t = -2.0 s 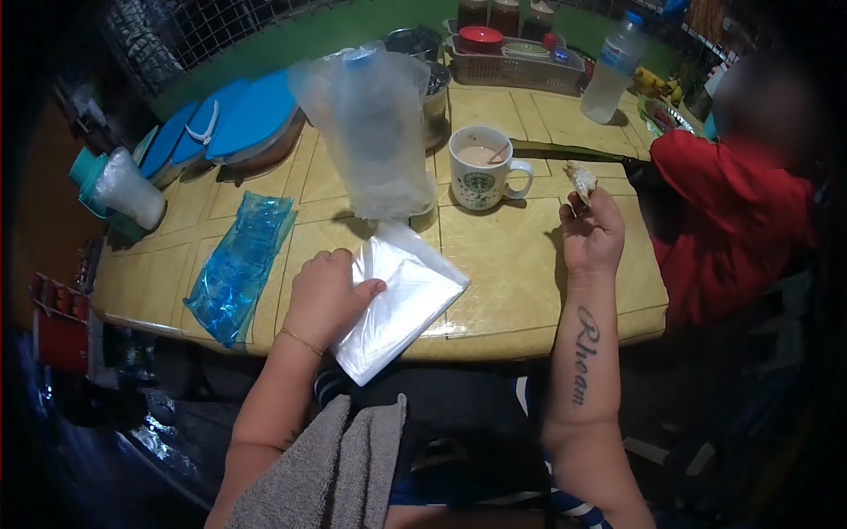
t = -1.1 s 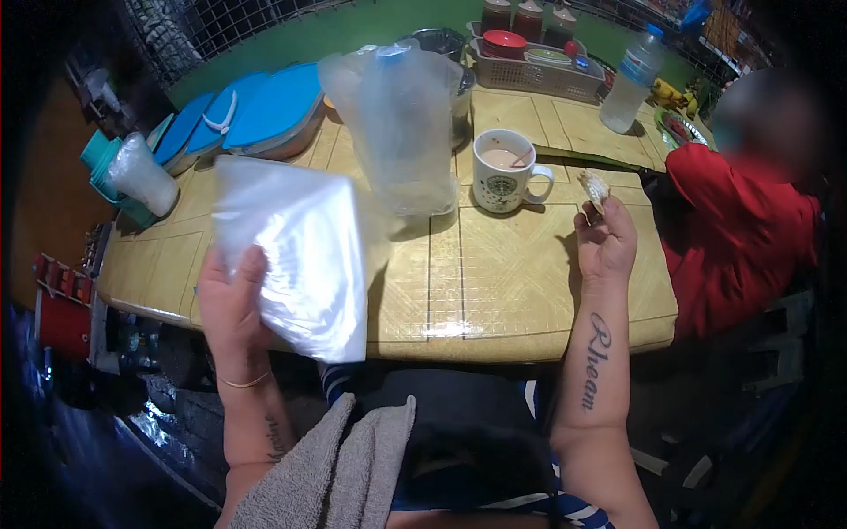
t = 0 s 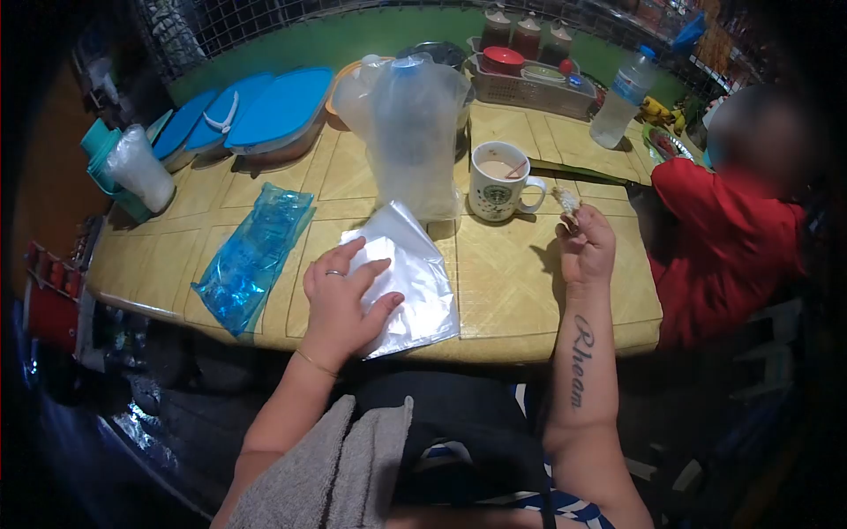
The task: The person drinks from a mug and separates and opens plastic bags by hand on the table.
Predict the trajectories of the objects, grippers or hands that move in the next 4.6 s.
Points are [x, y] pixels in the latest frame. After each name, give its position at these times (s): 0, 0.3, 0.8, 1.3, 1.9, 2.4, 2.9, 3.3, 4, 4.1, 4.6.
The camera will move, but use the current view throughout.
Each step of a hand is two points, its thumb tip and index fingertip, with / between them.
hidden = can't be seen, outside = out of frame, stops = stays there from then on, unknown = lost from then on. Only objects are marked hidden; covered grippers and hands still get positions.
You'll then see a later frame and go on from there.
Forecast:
stack of clear plastic bags: [404, 282] [394, 283] [394, 283] [394, 283] [402, 324] [403, 291] [414, 284] [392, 290] stops
small piece of bread: [566, 202] [546, 211] hidden hidden hidden hidden hidden hidden hidden hidden hidden
clear plastic bag: hidden hidden hidden hidden [381, 243] [455, 235] [541, 264] [326, 320] [424, 287] [458, 256] [394, 309]
left hand: [394, 298]/[383, 267] [348, 266]/[332, 243] [329, 259]/[315, 244] [316, 260]/[302, 249] [381, 300]/[365, 263] [371, 292]/[341, 246] [434, 315]/[420, 270] [290, 212]/[361, 141] [395, 447]/[443, 410] [333, 490]/[419, 465] [401, 252]/[395, 216]
right hand: [581, 211]/[576, 205] [564, 212]/[556, 205] [513, 517]/[453, 510] [357, 296]/[368, 281] [401, 268]/[399, 262] [513, 221]/[503, 216] [639, 210]/[624, 204] [509, 226]/[492, 238] [476, 241]/[471, 231] [487, 231]/[486, 223] [486, 230]/[479, 224]

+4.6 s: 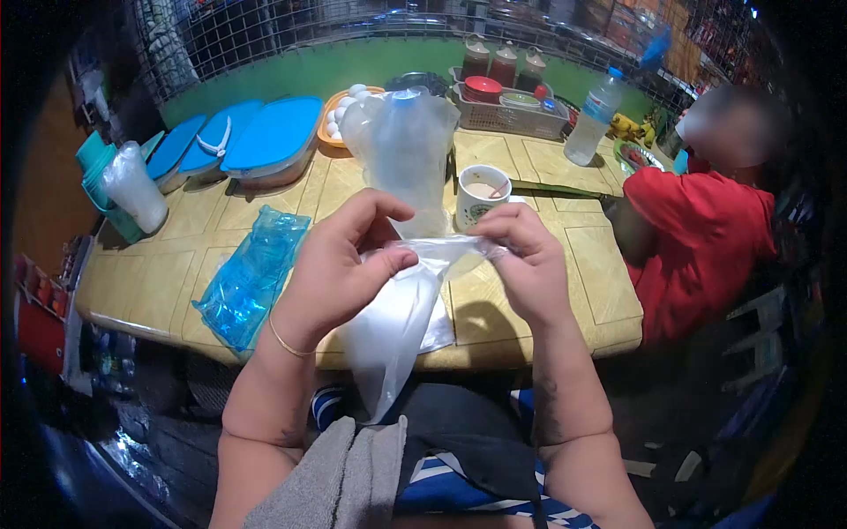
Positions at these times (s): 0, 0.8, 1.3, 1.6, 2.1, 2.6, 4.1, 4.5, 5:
white Starbucks mug: [483, 196] [483, 196] [483, 196] [483, 196] [483, 196] [481, 201] [535, 221] stops
thin pink stirrer: [498, 190] [498, 190] [498, 190] [498, 190] [498, 190] [498, 190] [550, 207] [548, 208] [537, 199]
clear plastic bag: [404, 311] [412, 291] [375, 168] [391, 151] [402, 159] stops
left hand: [411, 259]/[405, 227] [397, 253]/[407, 225] [358, 119]/[371, 106] [373, 195]/[381, 178] [359, 173]/[364, 169] [332, 179]/[336, 176] [343, 196]/[344, 192] [350, 198]/[349, 194] [358, 207]/[356, 201]
right hand: [481, 238]/[475, 234] [500, 172]/[481, 156] [443, 126]/[433, 105] [434, 191]/[426, 173] [444, 232]/[443, 208] [495, 207]/[527, 174] [565, 200]/[569, 198] [557, 198]/[563, 193] [543, 192]/[550, 190]

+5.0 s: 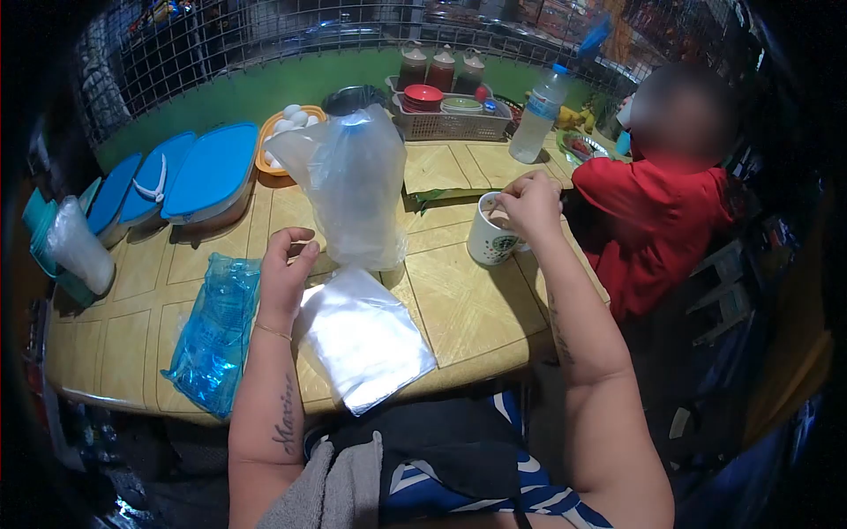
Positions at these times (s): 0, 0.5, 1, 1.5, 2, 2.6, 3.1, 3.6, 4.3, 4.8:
right hand: [500, 201]/[507, 198] [509, 197]/[515, 192] [510, 195]/[516, 188] [510, 201]/[516, 195] [509, 199]/[513, 192] [498, 206]/[504, 200] [501, 210]/[506, 204] [498, 211]/[502, 204] [508, 217]/[512, 211] [503, 206]/[509, 202]

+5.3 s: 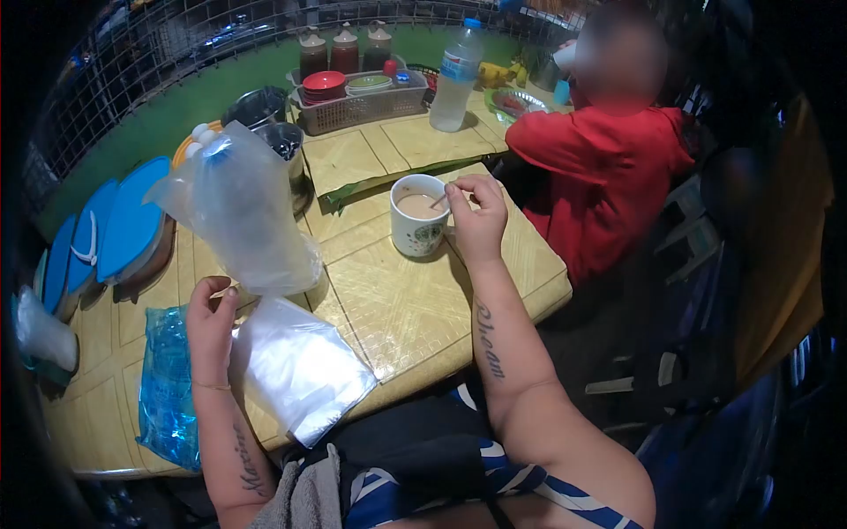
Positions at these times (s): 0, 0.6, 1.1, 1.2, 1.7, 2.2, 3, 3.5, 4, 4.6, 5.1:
white Starbucks mug: [420, 217] [420, 217] [420, 217] [420, 217] [420, 217] [420, 217] [419, 217] [422, 215] [421, 223] [414, 273] [410, 437]
thin pink stirrer: [438, 201] [439, 203] [437, 203] [438, 203] [438, 202] [440, 202] [437, 203] [432, 205] [437, 212] [435, 260] [413, 421]
right hand: [450, 189]/[456, 188] [450, 192]/[454, 191] [448, 190]/[450, 192] [448, 190]/[450, 192] [450, 189]/[452, 191] [452, 188]/[454, 190] [449, 189]/[452, 190] [451, 188]/[451, 192] [441, 194]/[440, 197] [437, 232]/[434, 222] [425, 409]/[408, 363]

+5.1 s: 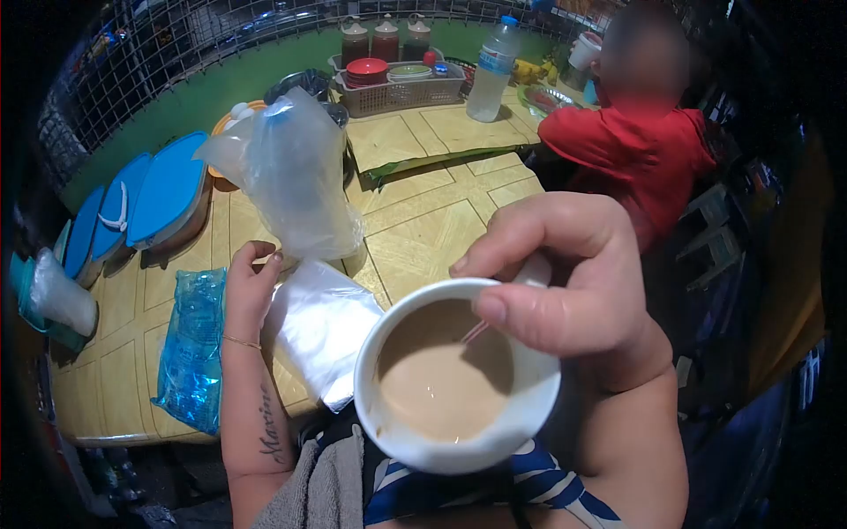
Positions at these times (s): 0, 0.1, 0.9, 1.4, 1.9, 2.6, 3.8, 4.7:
white Starbucks mug: [457, 374] [451, 407] [422, 419] [422, 409] [437, 383] [457, 217] [450, 173] [450, 173]
thin pink stirrer: [475, 332] [467, 359] hidden hidden hidden [483, 200] hidden hidden
left hand: [277, 257]/[274, 252] [277, 257]/[274, 253] [277, 256]/[274, 252] [275, 255]/[273, 250] [277, 255]/[274, 250] [267, 249]/[263, 245] [298, 292]/[283, 266] [291, 276]/[295, 288]
right hand: [490, 314]/[472, 279] [489, 346]/[466, 298] [471, 392]/[442, 327] [511, 442]/[542, 368] [519, 420]/[543, 383] [491, 173]/[487, 171] [483, 161]/[491, 159] [302, 291]/[285, 252]

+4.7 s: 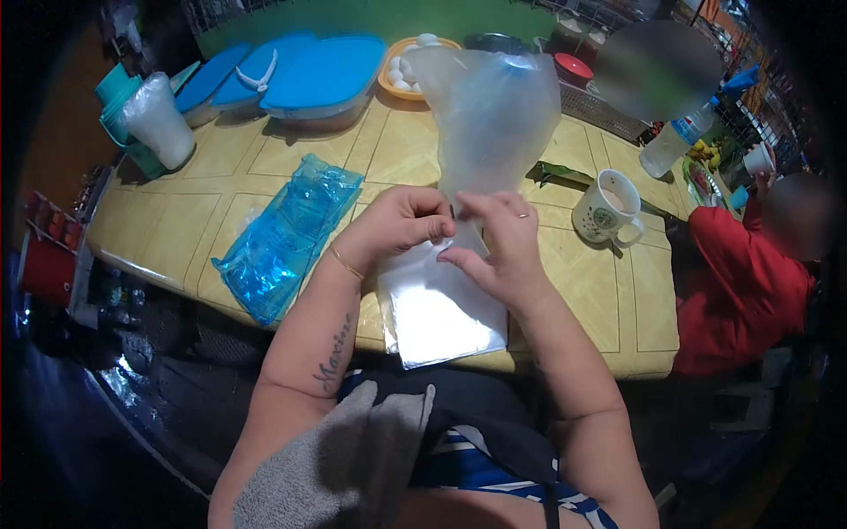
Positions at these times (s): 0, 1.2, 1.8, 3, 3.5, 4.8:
clear plastic bag: [434, 254] [508, 232] [586, 233] [522, 258] [493, 92] [488, 95]
left hand: [455, 226]/[444, 237] [446, 213]/[423, 225] [482, 221]/[463, 184] [389, 158]/[447, 130] [427, 110]/[446, 99] [450, 157]/[445, 139]
right hand: [452, 244]/[463, 200] [572, 192]/[577, 193] [644, 194]/[659, 198] [653, 163]/[622, 109] [570, 131]/[547, 115] [525, 186]/[519, 176]

